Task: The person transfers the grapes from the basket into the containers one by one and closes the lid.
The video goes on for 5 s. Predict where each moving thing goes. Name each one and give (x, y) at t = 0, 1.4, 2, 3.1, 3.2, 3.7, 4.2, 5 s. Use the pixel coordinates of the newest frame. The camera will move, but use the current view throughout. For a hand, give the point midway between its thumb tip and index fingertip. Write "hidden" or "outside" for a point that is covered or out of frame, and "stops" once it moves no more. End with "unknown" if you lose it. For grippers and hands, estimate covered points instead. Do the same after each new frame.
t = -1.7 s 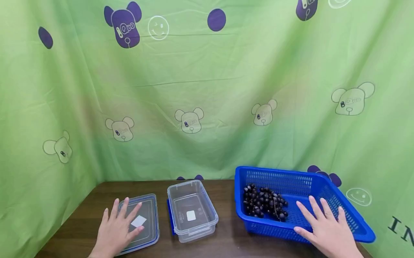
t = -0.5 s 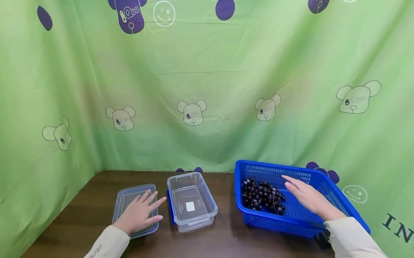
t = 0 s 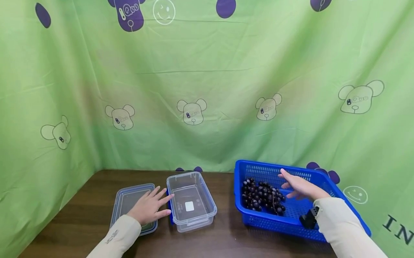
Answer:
bunch of dark grapes: (271, 198) (271, 198) (271, 198) (268, 197) (268, 196) (269, 196) (269, 195) (273, 187)
right hand: (291, 173) (290, 184) (285, 190) (275, 194) (274, 193) unknown

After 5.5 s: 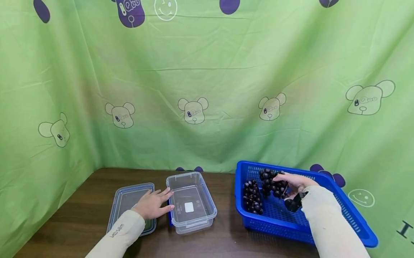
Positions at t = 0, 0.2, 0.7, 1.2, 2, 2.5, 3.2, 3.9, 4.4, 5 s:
bunch of dark grapes: (274, 183) (273, 180) (272, 175) (262, 168) (243, 164) (223, 163) (193, 168) (182, 187) (183, 195) (184, 201)
right hand: (287, 177) (289, 174) (291, 169) (276, 163) (254, 161) (235, 160) (204, 165) (193, 183) (193, 193) (196, 199)

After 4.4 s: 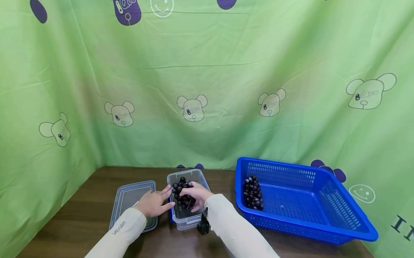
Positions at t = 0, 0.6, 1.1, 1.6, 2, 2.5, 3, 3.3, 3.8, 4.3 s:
right hand: (193, 191) (196, 196) (212, 179) (244, 169) (265, 171) (269, 181) (270, 182) (267, 185) stops

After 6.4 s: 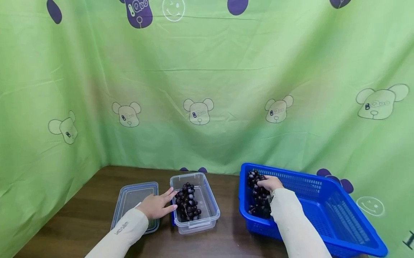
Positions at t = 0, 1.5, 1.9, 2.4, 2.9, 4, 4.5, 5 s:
bunch of dark grapes: (258, 190) (251, 175) (245, 173) (228, 172) (212, 174) (199, 190) (199, 193) (199, 194)
right hand: (270, 181) (264, 164) (256, 161) (240, 159) (225, 163) (213, 183) (213, 189) (210, 193)

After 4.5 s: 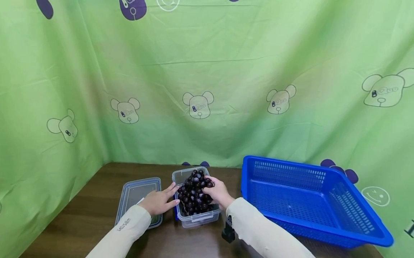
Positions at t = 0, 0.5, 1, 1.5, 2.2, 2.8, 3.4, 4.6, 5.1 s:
left hand: (190, 194) (190, 195) (190, 194) (190, 195) (166, 187) (123, 196) (122, 206) unknown
right hand: (215, 184) (212, 188) (215, 183) (216, 179) (196, 186) (176, 187) (166, 198) (169, 218) (168, 219)

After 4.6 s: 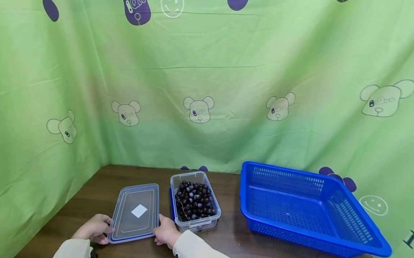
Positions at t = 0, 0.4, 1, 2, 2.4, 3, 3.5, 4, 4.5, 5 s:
clear lid with blue trim: (136, 212) (134, 212) (134, 201) (166, 188) (185, 192) (189, 182) (191, 180) (193, 172) stops
right hand: (167, 223) (165, 223) (167, 210) (202, 199) (220, 197) (229, 185) (223, 181) (226, 169) stops

